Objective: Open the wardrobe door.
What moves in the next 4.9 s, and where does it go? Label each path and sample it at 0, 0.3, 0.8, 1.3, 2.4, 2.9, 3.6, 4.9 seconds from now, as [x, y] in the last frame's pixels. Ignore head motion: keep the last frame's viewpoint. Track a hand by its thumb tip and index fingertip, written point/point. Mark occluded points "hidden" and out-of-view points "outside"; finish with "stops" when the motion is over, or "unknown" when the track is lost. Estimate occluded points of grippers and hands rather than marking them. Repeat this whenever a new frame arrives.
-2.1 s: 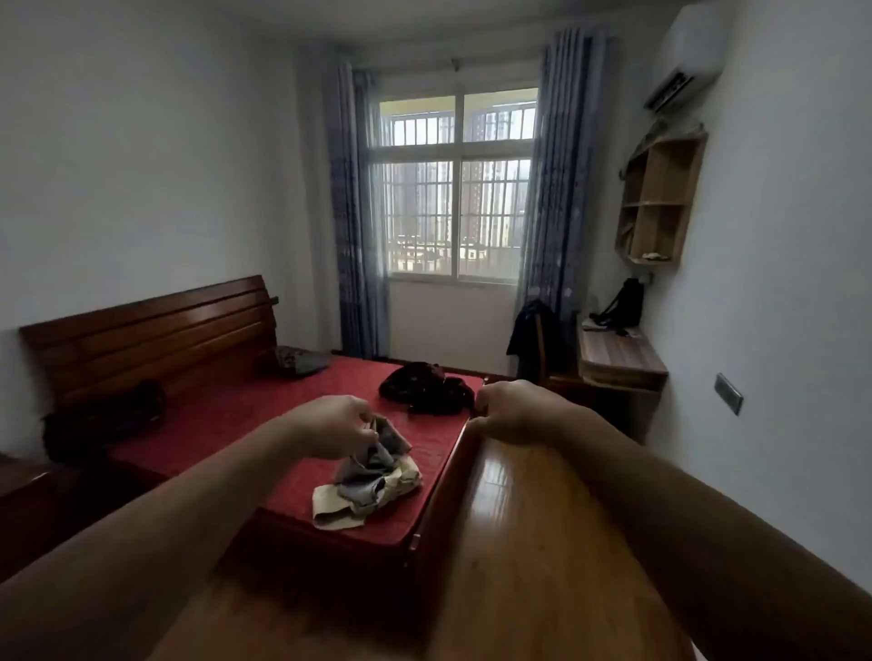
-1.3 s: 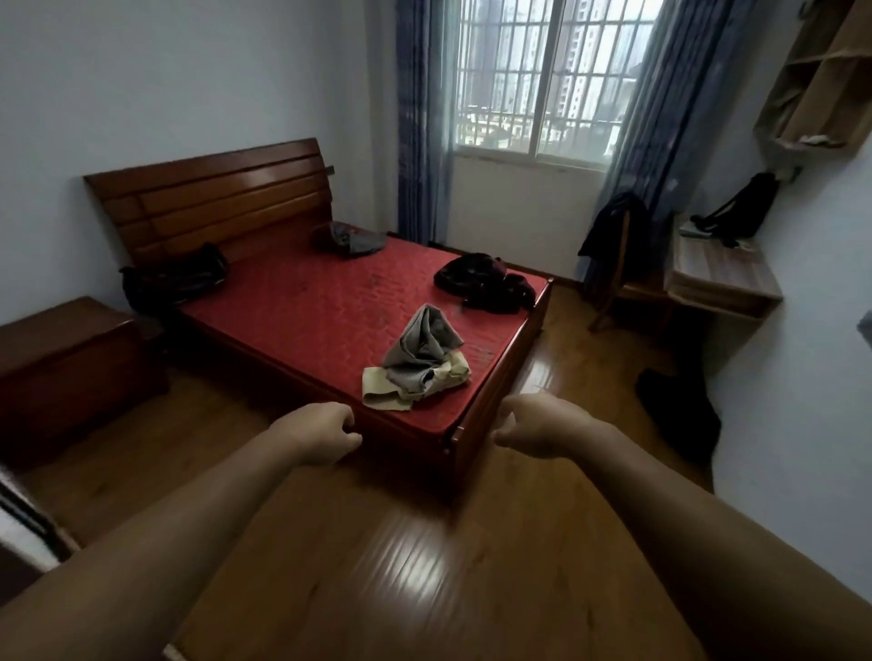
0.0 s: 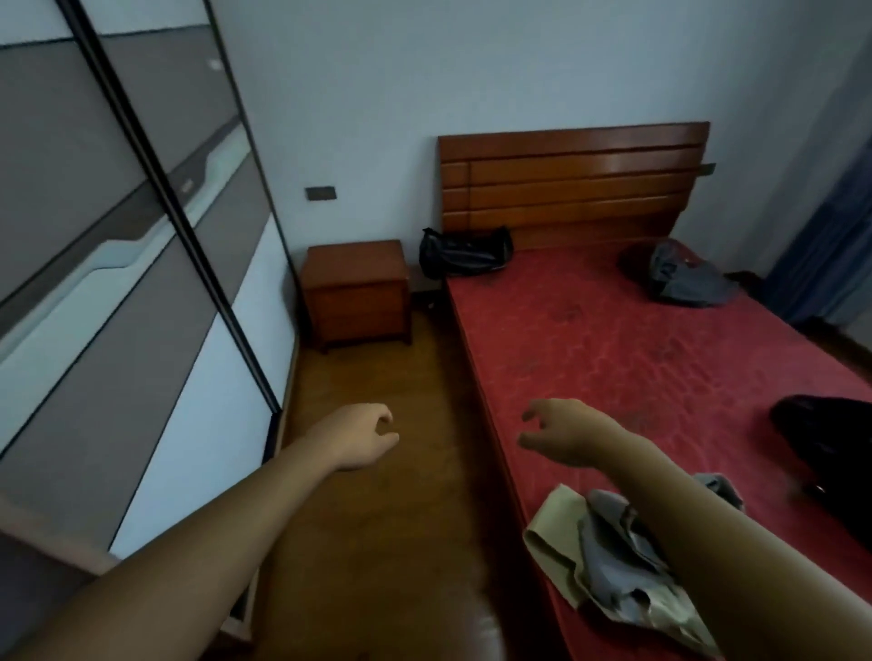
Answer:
white and taupe sliding wardrobe door: [95, 300] [95, 300] [95, 300] [95, 300] [95, 300] [95, 300] outside [1, 45]
left hand: [402, 431]/[394, 413] [374, 378]/[364, 366] [312, 296]/[301, 295] [234, 295]/[212, 304] outside outside outside [15, 139]/outside
right hand: [516, 434]/[525, 417] [459, 360]/[465, 347] [371, 272]/[373, 265] [279, 250]/[273, 250] [22, 126]/outside outside outside [72, 140]/[44, 130]

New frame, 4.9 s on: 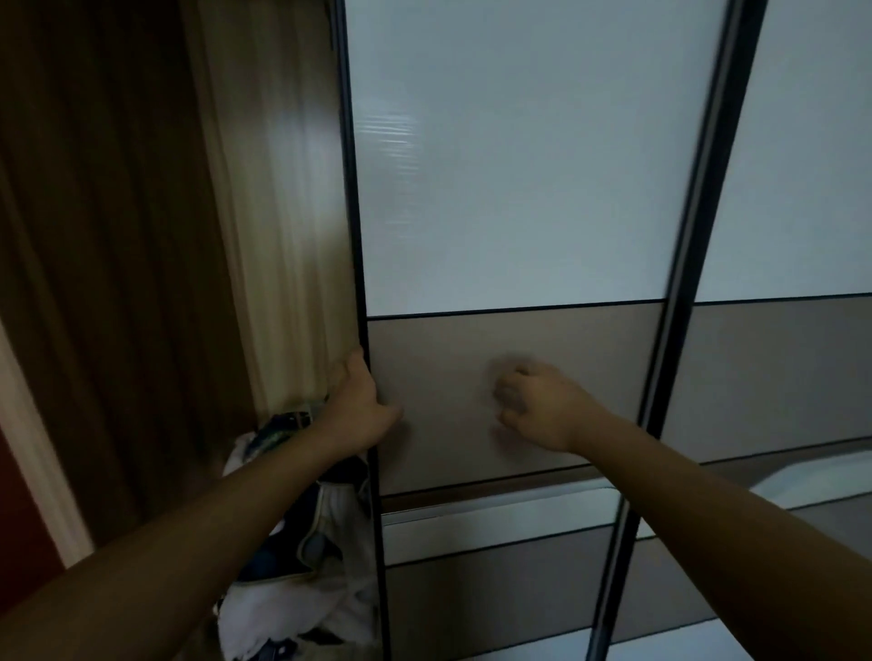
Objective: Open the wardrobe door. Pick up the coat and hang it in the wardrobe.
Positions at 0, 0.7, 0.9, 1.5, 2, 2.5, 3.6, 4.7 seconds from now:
white and taupe sliding wardrobe door: [518, 307] [600, 306] [619, 306] [631, 310] [631, 310] hidden hidden hidden
left hand: [406, 404]/[370, 350] [563, 395]/[532, 336] [588, 392]/[559, 330] [587, 410]/[581, 397] [413, 523]/[399, 513] outside unknown
right hand: [497, 412]/[500, 385] [614, 415]/[617, 398] [639, 414]/[637, 396] [637, 410]/[627, 397] [486, 492]/[473, 471] outside unknown

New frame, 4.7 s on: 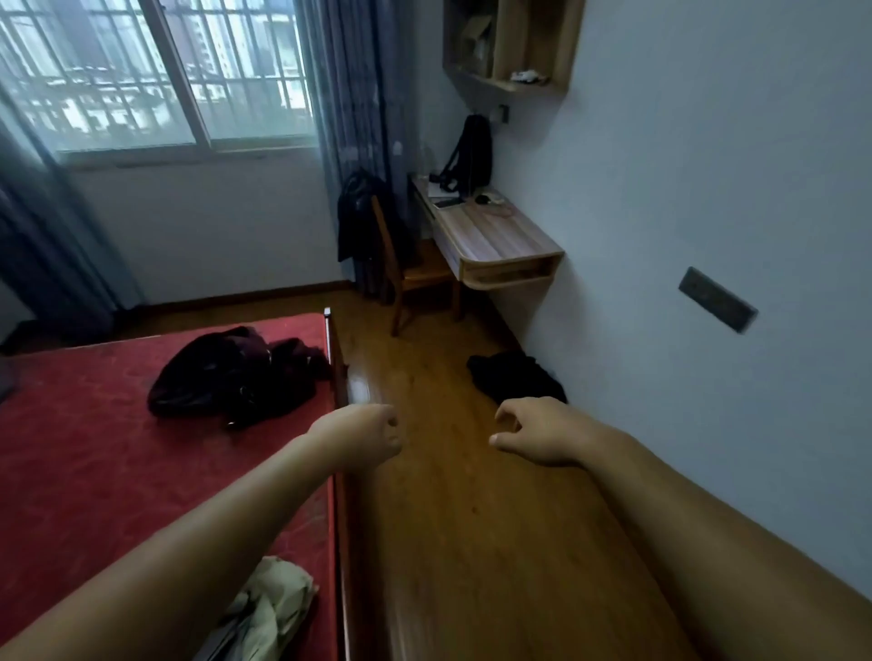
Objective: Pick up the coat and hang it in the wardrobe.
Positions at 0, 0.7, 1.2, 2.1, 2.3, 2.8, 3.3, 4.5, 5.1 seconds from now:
maroon coat with black printed lining: [238, 376] [238, 376] [238, 376] [238, 376] [238, 376] [239, 373] [247, 367] [235, 296] [179, 315]
left hand: [401, 436]/[396, 423] [387, 350]/[370, 349] [296, 307]/[285, 312] [242, 322]/[231, 332] [247, 338]/[231, 347] [268, 351]/[267, 356] [273, 319]/[275, 324] [162, 240]/[157, 237] [94, 247]/[80, 243]
right hand: [485, 438]/[493, 414] [435, 320]/[429, 316] [328, 285]/[327, 285] [254, 300]/[245, 305] [251, 323]/[226, 330] [267, 343]/[262, 349] [256, 332]/[243, 329] [209, 232]/[207, 222] [140, 202]/[120, 195]

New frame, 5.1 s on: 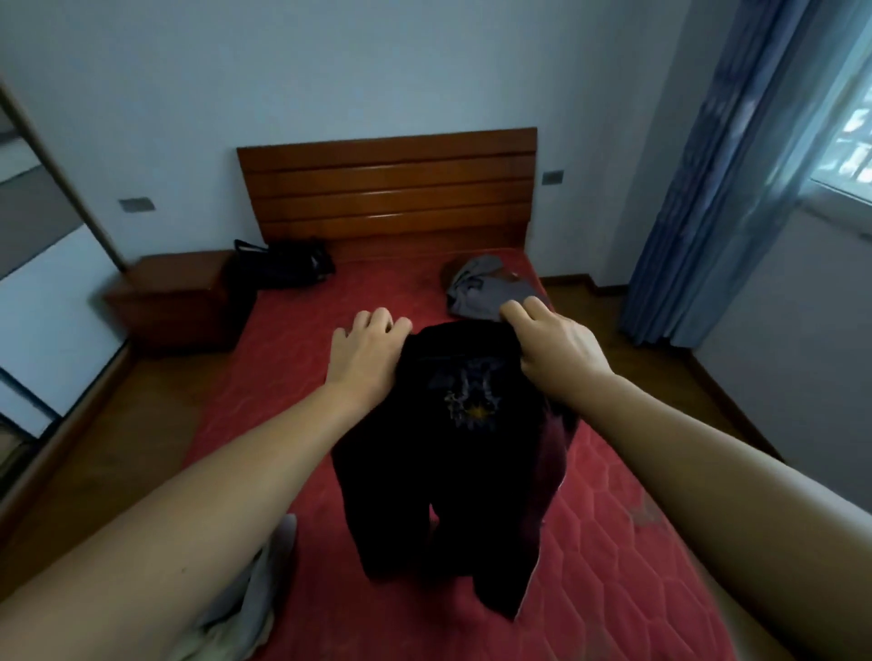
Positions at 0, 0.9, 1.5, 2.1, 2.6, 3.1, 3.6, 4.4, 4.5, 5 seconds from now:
maroon coat with black printed lining: [456, 457] [431, 423] [397, 414] [200, 536] outside outside outside outside outside outside
left hand: [400, 350]/[404, 333] [264, 266]/[286, 253] [189, 377]/[230, 343] outside unknown
right hand: [534, 347]/[515, 321] [531, 296]/[517, 273] [491, 283]/[449, 279] [247, 305]/[210, 294] outside outside outside outside outside outside

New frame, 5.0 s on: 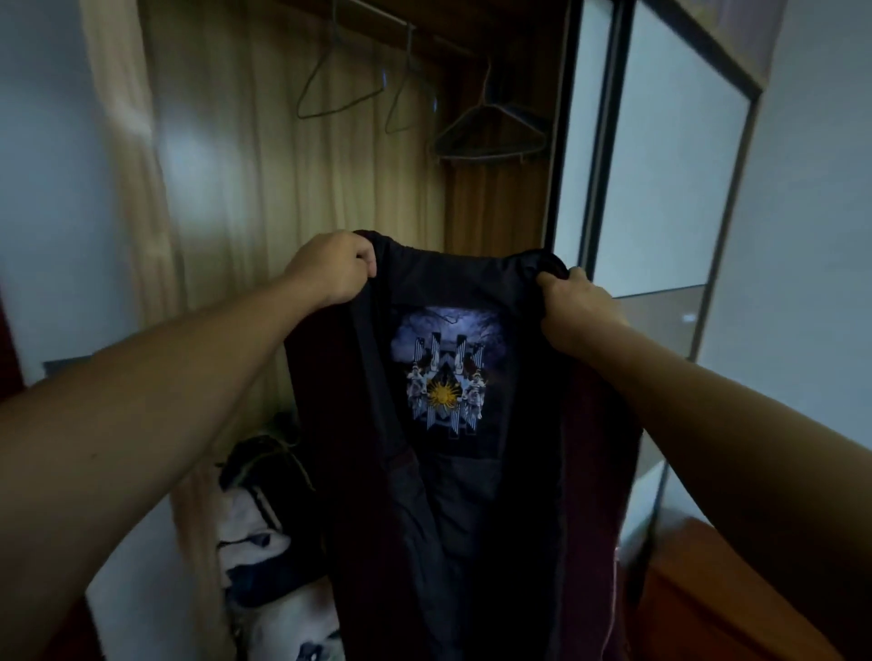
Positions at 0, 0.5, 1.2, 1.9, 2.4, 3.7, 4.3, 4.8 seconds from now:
maroon coat with black printed lining: [461, 457] [405, 346] [363, 306] [354, 421] [362, 393] stops
blue wire hanger: [410, 102] [410, 102] [410, 102] [410, 102] [410, 102] [410, 102] [418, 81] [408, 149]
left hand: [353, 263]/[375, 279] [301, 210]/[321, 222] [252, 205]/[270, 211] [275, 392]/[287, 396] [324, 307]/[327, 304] [408, 127]/[400, 87] [399, 124]/[395, 88] [406, 149]/[401, 119]
right hand: [552, 311]/[546, 291] [467, 232]/[456, 214] [392, 215]/[380, 199] [386, 376]/[376, 371] [389, 307]/[384, 304] [434, 79]/[433, 80] [442, 94]/[435, 99] [480, 150]/[470, 160]

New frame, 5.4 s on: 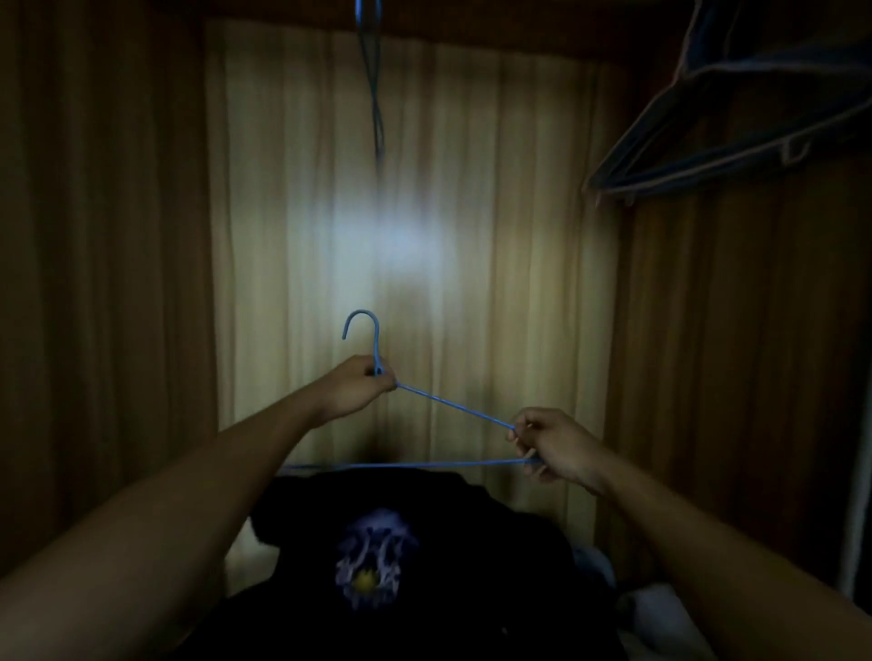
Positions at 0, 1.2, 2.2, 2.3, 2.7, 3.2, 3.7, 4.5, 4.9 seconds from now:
maroon coat with black printed lining: [416, 579] [414, 640] [375, 636] [379, 640] [378, 630] [380, 605] [421, 569] [442, 448] [524, 332]
blue wire hanger: [388, 420] [399, 518] [431, 488] [443, 487] [447, 485] [432, 442] [472, 429] [509, 303] [578, 178]
left hand: [394, 379]/[389, 391] [405, 494]/[400, 505] [274, 507]/[235, 480] [265, 497]/[254, 484] [278, 465]/[268, 469] [374, 444]/[373, 442] [396, 436]/[389, 418] [424, 325]/[418, 310] [495, 207]/[486, 193]
right hand: [524, 433]/[515, 443] [423, 516]/[433, 484] [430, 478]/[420, 443] [440, 479]/[429, 444] [441, 472]/[432, 437] [417, 452]/[421, 433] [457, 408]/[469, 392] [502, 335]/[532, 337] [594, 194]/[625, 183]

